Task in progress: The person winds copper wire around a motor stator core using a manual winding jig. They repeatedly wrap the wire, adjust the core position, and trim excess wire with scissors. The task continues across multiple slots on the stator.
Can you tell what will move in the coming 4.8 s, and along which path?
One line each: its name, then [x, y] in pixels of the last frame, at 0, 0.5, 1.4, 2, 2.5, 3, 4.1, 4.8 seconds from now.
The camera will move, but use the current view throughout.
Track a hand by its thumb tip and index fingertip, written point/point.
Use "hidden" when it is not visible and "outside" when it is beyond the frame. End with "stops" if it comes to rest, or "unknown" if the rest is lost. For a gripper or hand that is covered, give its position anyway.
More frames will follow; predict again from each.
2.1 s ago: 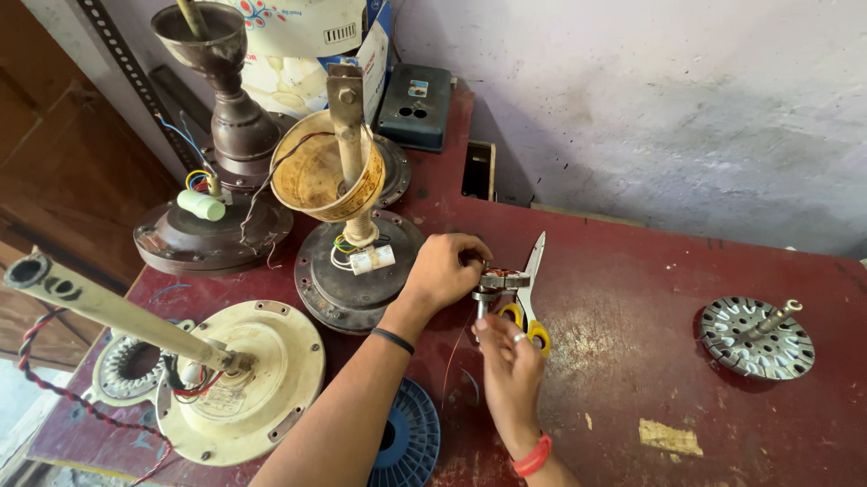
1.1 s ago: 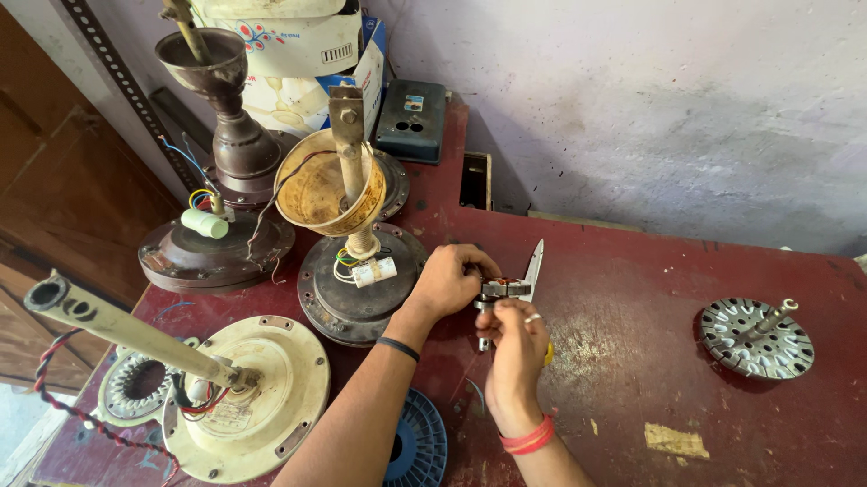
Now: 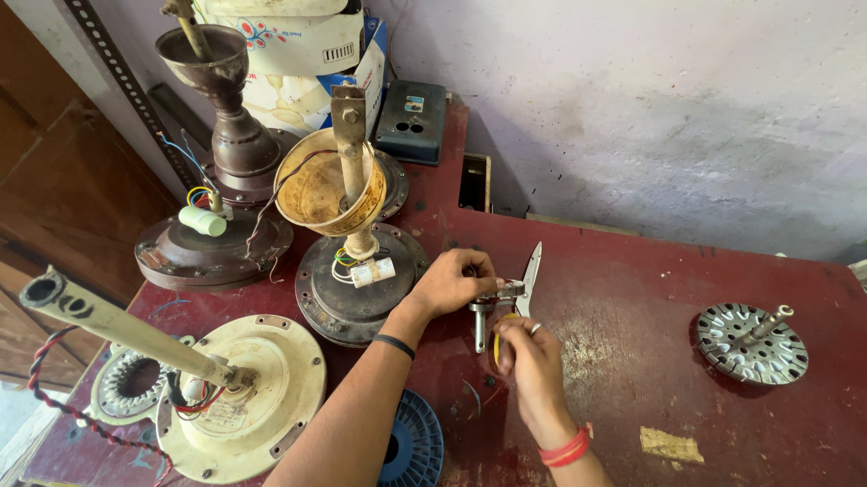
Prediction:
thin copper wire: [494, 327] [483, 311] [478, 384] [479, 333] [475, 368] [481, 362] [484, 339] [478, 341]
left hand: [500, 285]/[487, 286] [498, 299]/[492, 288] [483, 298]/[490, 280] [480, 279]/[490, 279] [488, 272]/[496, 274] [521, 255]/[525, 249] [499, 258]/[503, 248] [494, 258]/[499, 249]
right hand: [507, 328]/[497, 331] [501, 302]/[486, 306] [486, 437]/[478, 443] [482, 314]/[473, 319] [490, 437]/[493, 444] [496, 420]/[504, 432] [489, 295]/[477, 296] [495, 388]/[488, 393]

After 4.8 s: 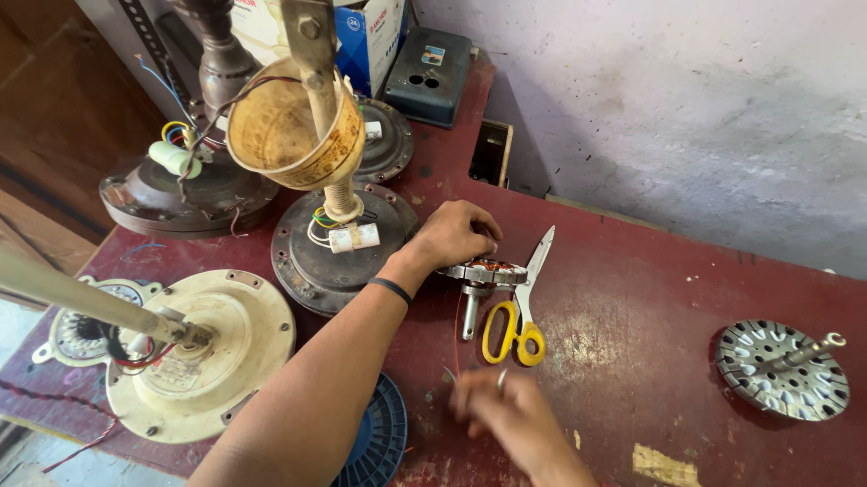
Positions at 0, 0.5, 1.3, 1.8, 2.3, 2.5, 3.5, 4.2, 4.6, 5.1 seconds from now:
stator core with copper windings and shaft: [484, 273] [482, 272] [480, 275] [479, 273] [480, 274] [480, 275] [512, 293] [517, 294] [495, 283] [493, 283]
yellow-handled scissors: [522, 298] [522, 298] [522, 298] [522, 298] [522, 298] [522, 298] [522, 298] [522, 298] [524, 301] [502, 299]
thin copper wire: [457, 338] [462, 349] [456, 362] [456, 369] [437, 346] [437, 345] [524, 322] [518, 333] [487, 304] [491, 312]
left hand: [489, 245]/[496, 235] [489, 242]/[498, 233] [487, 244]/[496, 235] [486, 242]/[495, 233] [485, 243]/[494, 235] [485, 243]/[493, 236] [529, 262]/[506, 276] [518, 281]/[511, 270] [485, 289]/[491, 272] [483, 289]/[488, 278]
right hand: [468, 396]/[460, 398] [469, 346]/[457, 355] [462, 300]/[452, 308] [428, 469]/[437, 480] [450, 302]/[445, 302] [447, 295]/[441, 296] [529, 340]/[520, 333] [529, 352]/[515, 339] [505, 332]/[553, 306] [506, 357]/[516, 317]

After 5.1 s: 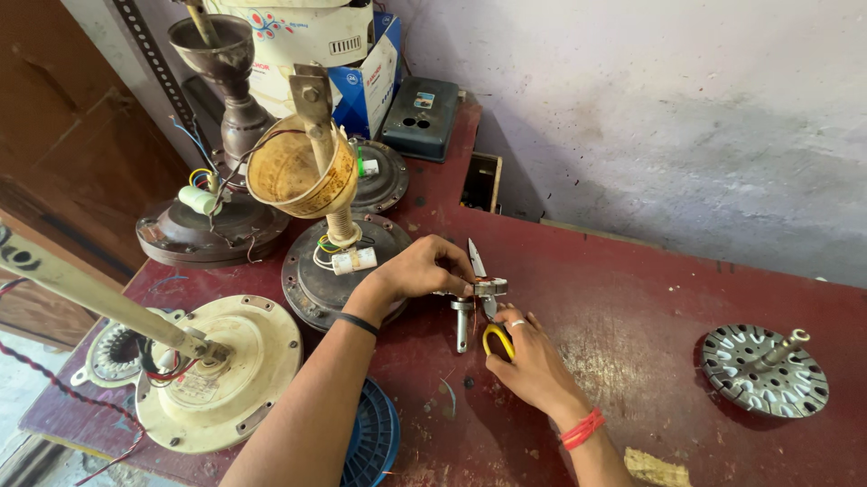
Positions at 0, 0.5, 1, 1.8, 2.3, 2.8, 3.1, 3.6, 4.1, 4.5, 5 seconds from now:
thin copper wire: [474, 314] [478, 306] [474, 316] [475, 324] [460, 363] [460, 334] [452, 319] [457, 386] [487, 325] [426, 386] [434, 375]
left hand: [465, 294]/[470, 285] [458, 278]/[475, 271] [465, 275]/[474, 275] [464, 283]/[478, 281] [480, 285]/[479, 287] [467, 302]/[481, 279] [460, 302]/[465, 280] [449, 295]/[458, 279] [455, 285]/[461, 276] [456, 284]/[462, 277] [454, 279]/[457, 271]
right hand: [492, 357]/[501, 321] [488, 315]/[490, 315] [476, 323]/[467, 318] [490, 343]/[478, 343] [462, 390]/[453, 385] [465, 312]/[455, 316] [461, 313]/[450, 322] [464, 448]/[458, 458] [504, 348]/[503, 362] outside/[383, 480] [423, 434]/[427, 432]

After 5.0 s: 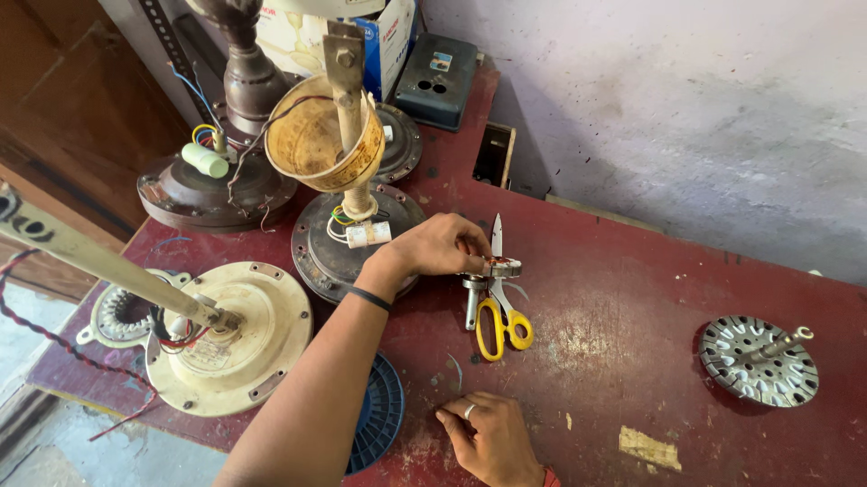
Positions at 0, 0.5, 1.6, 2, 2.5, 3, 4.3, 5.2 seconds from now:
thin copper wire: [454, 358] [447, 375] [442, 374] [441, 382] [440, 377] [437, 381] [454, 419] [454, 402]
blue plastic wire spool: [368, 411] [368, 411] [368, 412] [363, 413] [356, 416] [358, 417] [352, 424] [351, 426]
left hand: [481, 269]/[483, 260] [463, 279]/[458, 239] [386, 473]/[403, 357] [384, 485]/[391, 372] outside/[440, 415] outside/[397, 392] outside/[413, 449] outside/[417, 392]
right hand: [443, 414]/[445, 412] [433, 429]/[438, 421] [419, 421]/[424, 419] [419, 430]/[423, 425] [410, 437]/[416, 431] [414, 437]/[419, 430] outside [443, 472]/[455, 481]

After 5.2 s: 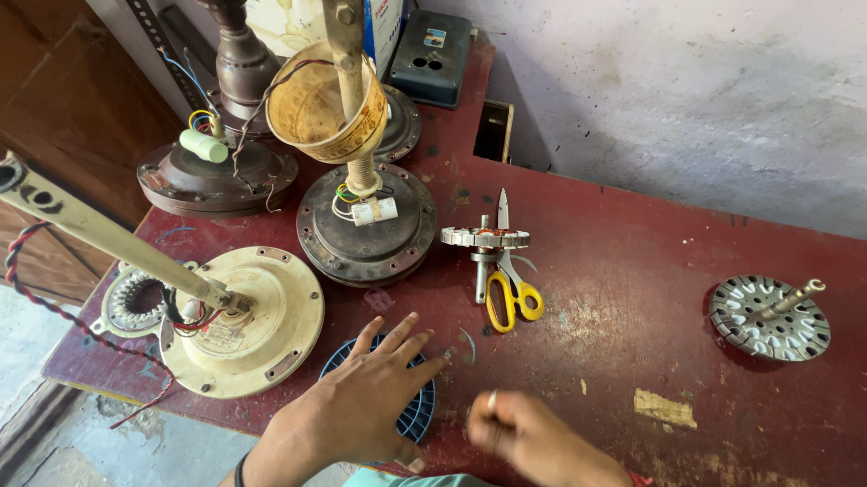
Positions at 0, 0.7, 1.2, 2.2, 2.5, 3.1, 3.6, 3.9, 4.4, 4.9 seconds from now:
thin copper wire: [477, 364] [470, 328] [482, 320] [459, 291] [460, 282] [490, 249] [499, 294] [500, 281] [476, 258] [473, 297]
left hand: [413, 468]/[442, 353] [372, 453]/[427, 348] [392, 442]/[434, 387] [452, 220]/[471, 215] [456, 223]/[477, 215] [459, 223]/[482, 216] [469, 222]/[480, 223] [477, 222]/[479, 224] [489, 239]/[483, 228] [486, 237]/[478, 226]
right hand: [471, 430]/[483, 440] [433, 400]/[437, 397] [428, 396]/[433, 387] [461, 265]/[460, 264] [463, 252]/[458, 249] [502, 244]/[498, 246] [512, 321]/[502, 320] [523, 290]/[511, 291] [483, 261]/[474, 260] [480, 312]/[469, 310]

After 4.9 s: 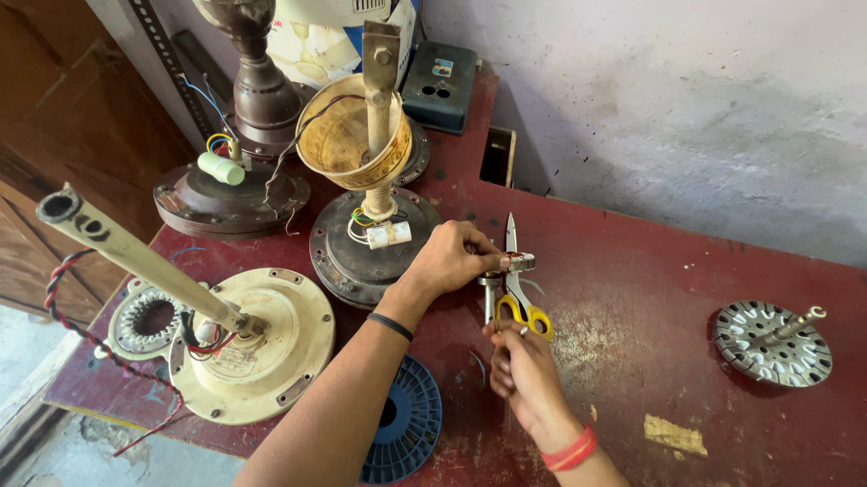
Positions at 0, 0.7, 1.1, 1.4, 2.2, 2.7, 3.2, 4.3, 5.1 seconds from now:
stator core with copper windings and shaft: [504, 265] [503, 264] [505, 265] [503, 265] [507, 269] [509, 268] [506, 267] [501, 265] [487, 269]
thin copper wire: [490, 323] [511, 328] [485, 286] [486, 327] [492, 302] [493, 301] [480, 305] [472, 298] [507, 262]
left hand: [504, 264]/[496, 253] [501, 263]/[495, 253] [503, 264]/[495, 256] [504, 264]/[496, 256] [505, 268]/[497, 260] [507, 266]/[499, 261] [501, 263]/[494, 260] [493, 236]/[487, 249] [475, 249]/[493, 252]
right hand: [497, 339]/[486, 336] [525, 354]/[517, 346] [495, 280]/[485, 283] [496, 335]/[488, 342] [499, 298]/[488, 301] [505, 303]/[490, 302] [492, 310]/[480, 309] [472, 297]/[467, 291] [517, 265]/[509, 262]

